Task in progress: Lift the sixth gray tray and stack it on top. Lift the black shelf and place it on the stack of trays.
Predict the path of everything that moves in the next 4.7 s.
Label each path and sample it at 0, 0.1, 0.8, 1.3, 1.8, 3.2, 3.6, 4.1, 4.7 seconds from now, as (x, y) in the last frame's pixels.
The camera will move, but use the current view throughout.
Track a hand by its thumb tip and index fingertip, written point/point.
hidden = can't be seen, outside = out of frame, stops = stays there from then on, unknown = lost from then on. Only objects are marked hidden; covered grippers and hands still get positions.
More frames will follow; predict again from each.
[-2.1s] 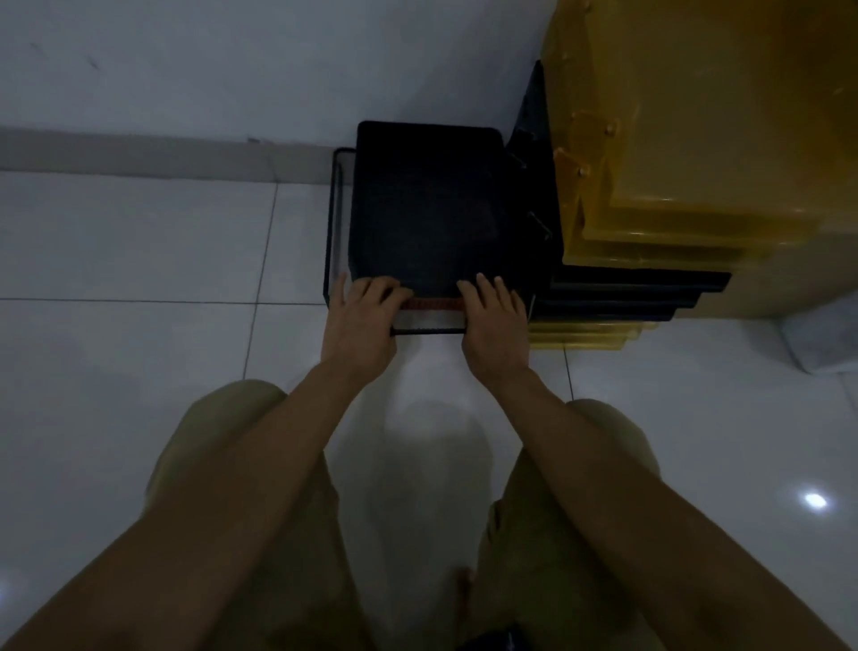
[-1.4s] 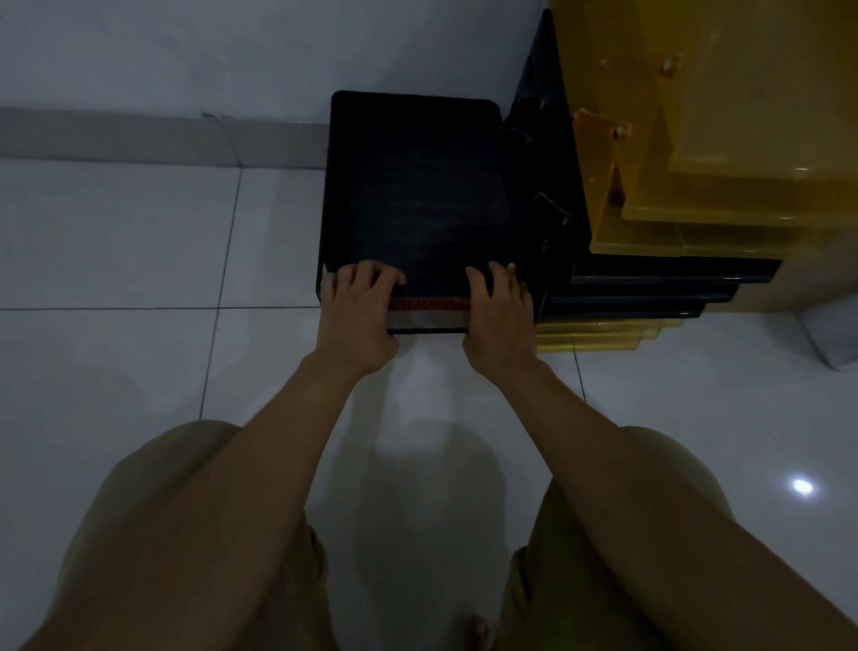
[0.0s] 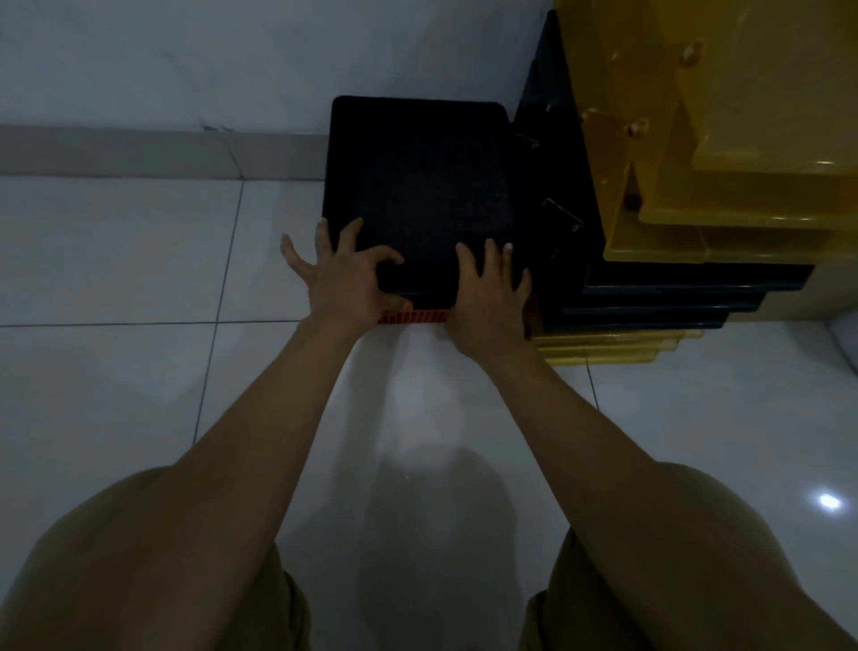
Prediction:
dark gray tray: (421, 199) (421, 178) (421, 178) (421, 178) (421, 178) (421, 178) hidden hidden hidden
left hand: (408, 304)/(397, 260) (411, 304)/(398, 257) (315, 170)/(314, 150) unknown
right hand: (455, 308)/(465, 240) (440, 328)/(453, 249) (462, 261)/(422, 244) unknown

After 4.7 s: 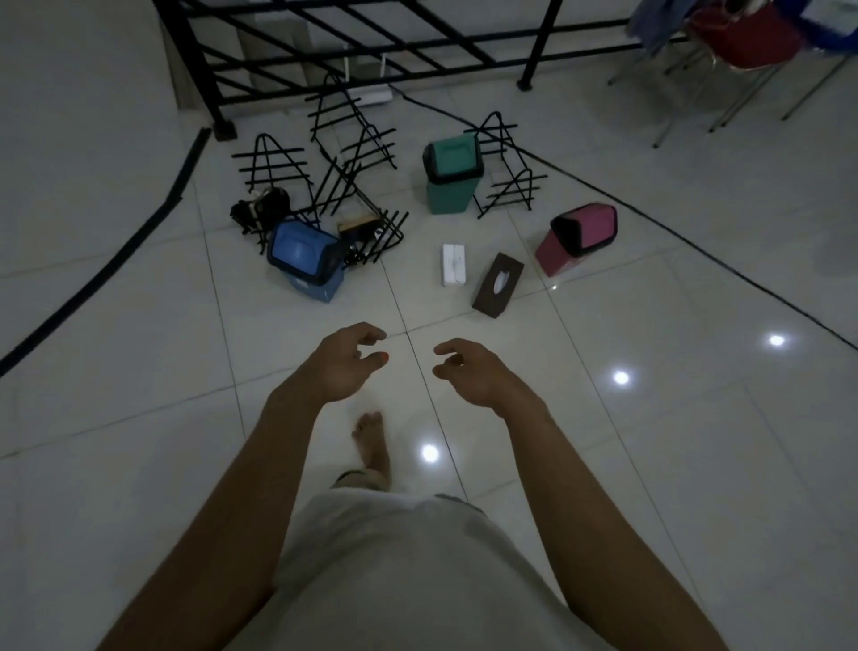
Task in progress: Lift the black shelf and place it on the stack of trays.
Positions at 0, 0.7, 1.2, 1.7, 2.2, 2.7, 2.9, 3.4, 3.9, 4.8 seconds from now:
black wire shelf rack: (504, 164) (504, 164) (504, 164) (504, 164) (504, 164) (504, 164) (504, 164) (511, 162) (542, 138) (551, 91)
left hand: (386, 354)/(384, 334) (431, 181)/(427, 174) (502, 118)/(500, 115) (532, 91)/(529, 91) (559, 148)/(555, 145) (524, 179)/(514, 167) (518, 189)/(509, 176) (517, 185)/(510, 180) (548, 143)/(545, 142) (545, 88)/(539, 96)
right hand: (436, 364)/(436, 348) (477, 187)/(475, 187) (536, 125)/(534, 128) (568, 108)/(563, 110) (580, 140)/(573, 140) (539, 176)/(539, 161) (529, 189)/(527, 172) (538, 182)/(533, 171) (573, 141)/(559, 128) (558, 119)/(577, 69)

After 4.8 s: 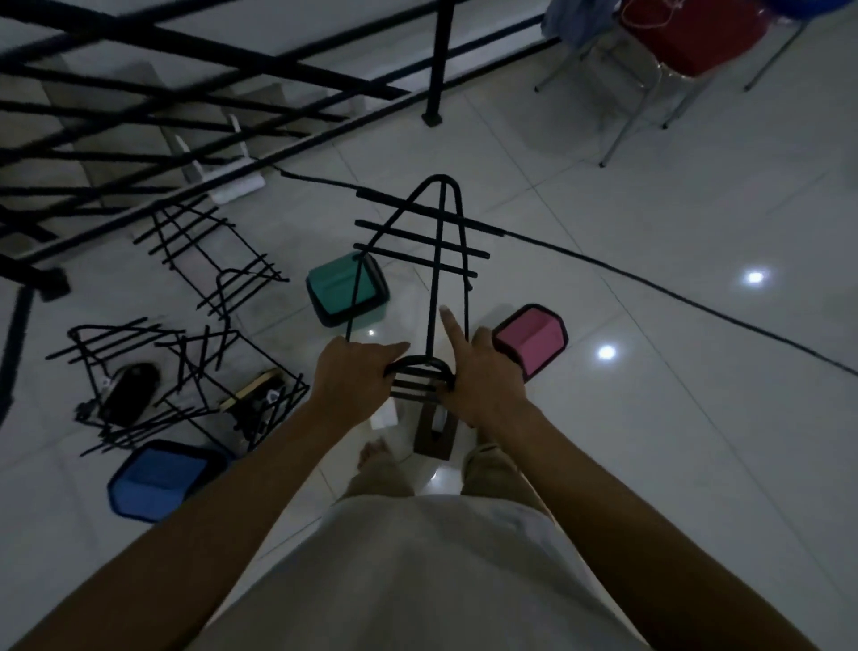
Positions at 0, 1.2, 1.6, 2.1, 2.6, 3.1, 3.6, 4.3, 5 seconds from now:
black wire shelf rack: (429, 289) outside outside outside outside outside outside outside outside
left hand: (399, 366)/(400, 352) outside outside outside outside unknown
right hand: (435, 387)/(449, 307) outside outside outside unknown

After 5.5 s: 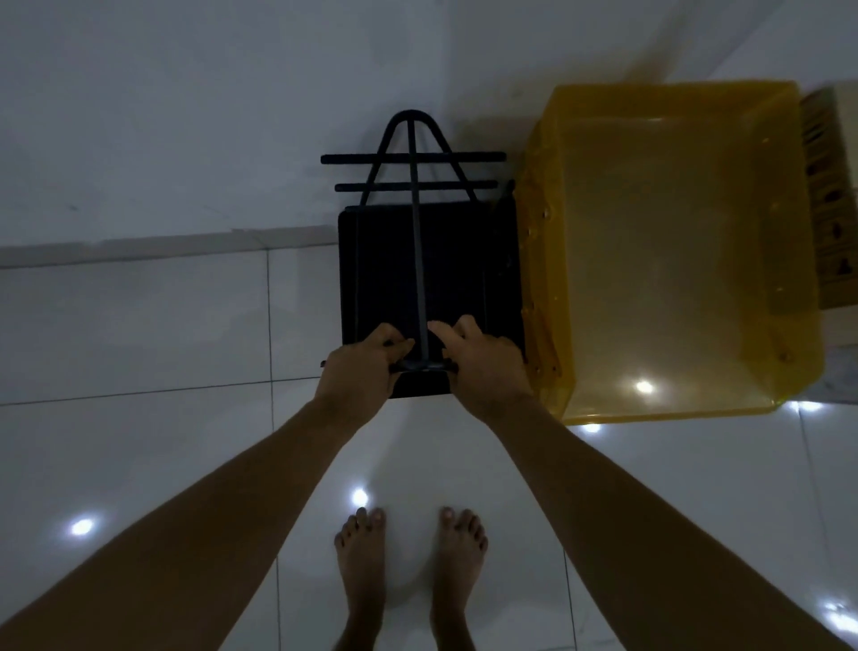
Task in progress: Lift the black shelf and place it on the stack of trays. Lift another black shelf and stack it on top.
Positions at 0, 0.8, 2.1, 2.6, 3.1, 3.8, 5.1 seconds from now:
black wire shelf rack: (417, 242) (406, 258) (427, 258) (427, 258) (427, 258) hidden hidden
left hand: (397, 375)/(405, 350) (391, 399)/(395, 338) unknown
right hand: (450, 361)/(435, 315) (452, 402)/(456, 352) unknown

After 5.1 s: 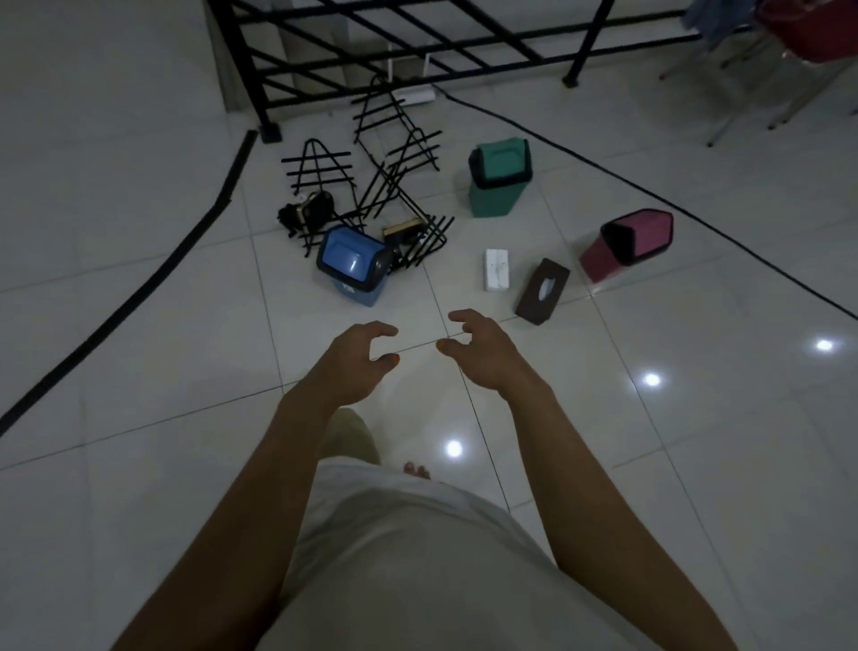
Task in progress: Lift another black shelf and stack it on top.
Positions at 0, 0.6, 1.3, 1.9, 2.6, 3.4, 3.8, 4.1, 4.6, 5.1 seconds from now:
black and gold device: (308, 212) (308, 212) (308, 212) (308, 212) (308, 212) (300, 213) (306, 212) (305, 212) (278, 213) (253, 190)
left hand: (395, 356)/(395, 329) (246, 253)/(252, 234) (124, 114)/(133, 103) (144, 110)/(162, 108) (254, 223)/(270, 219) (267, 223)/(276, 199) (287, 226)/(294, 205) (288, 217)/(290, 210) (249, 198)/(260, 201) (233, 201)/(246, 196)
right hand: (437, 339)/(449, 312) (295, 236)/(317, 222) (169, 115)/(198, 106) (173, 117)/(199, 117) (263, 234)/(271, 227) (281, 236)/(284, 226) (278, 231)/(281, 225) (282, 230)/(284, 223) (280, 219)/(286, 203) (265, 225)/(266, 210)

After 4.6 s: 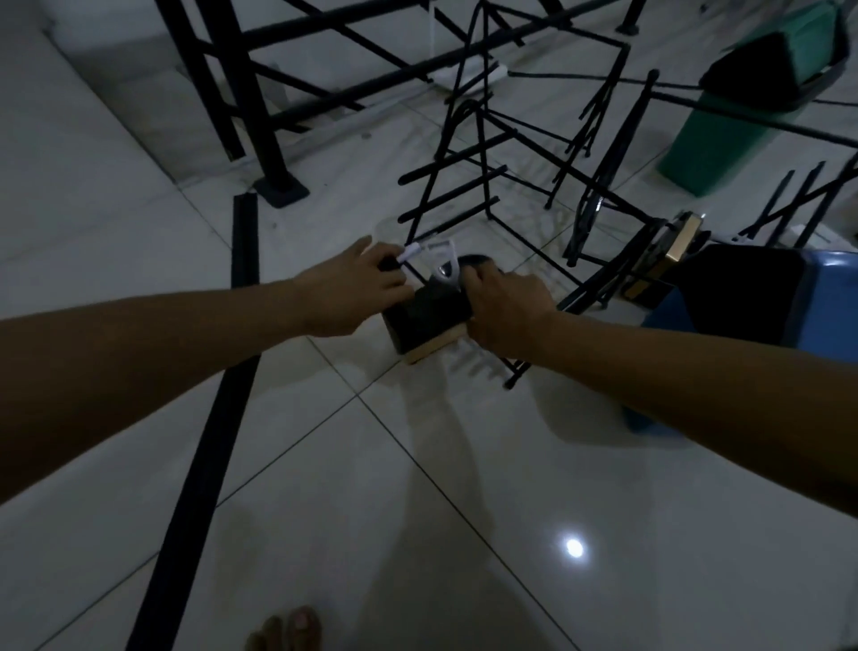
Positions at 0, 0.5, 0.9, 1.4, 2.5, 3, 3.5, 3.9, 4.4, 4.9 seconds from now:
black wire shelf rack: (520, 221) (520, 221) (520, 221) (502, 224) (460, 219) (456, 219) (464, 230) (477, 217) (628, 20) hidden
black and gold device: (429, 309) (339, 282) (328, 282) (324, 255) stops
left hand: (355, 299)/(393, 292) (303, 324)/(332, 301) (331, 293)/(341, 269) (491, 290)/(498, 276) (430, 285)/(433, 270) (457, 296)/(431, 259) (438, 290)/(440, 250) (449, 251)/(453, 179) outside unknown
right hand: (470, 315)/(465, 269) (418, 350)/(395, 313) (439, 332)/(429, 309) (543, 243)/(541, 216) (532, 279)/(518, 177) (517, 296)/(512, 233) (490, 306)/(479, 242) (505, 271)/(497, 176) outside unknown

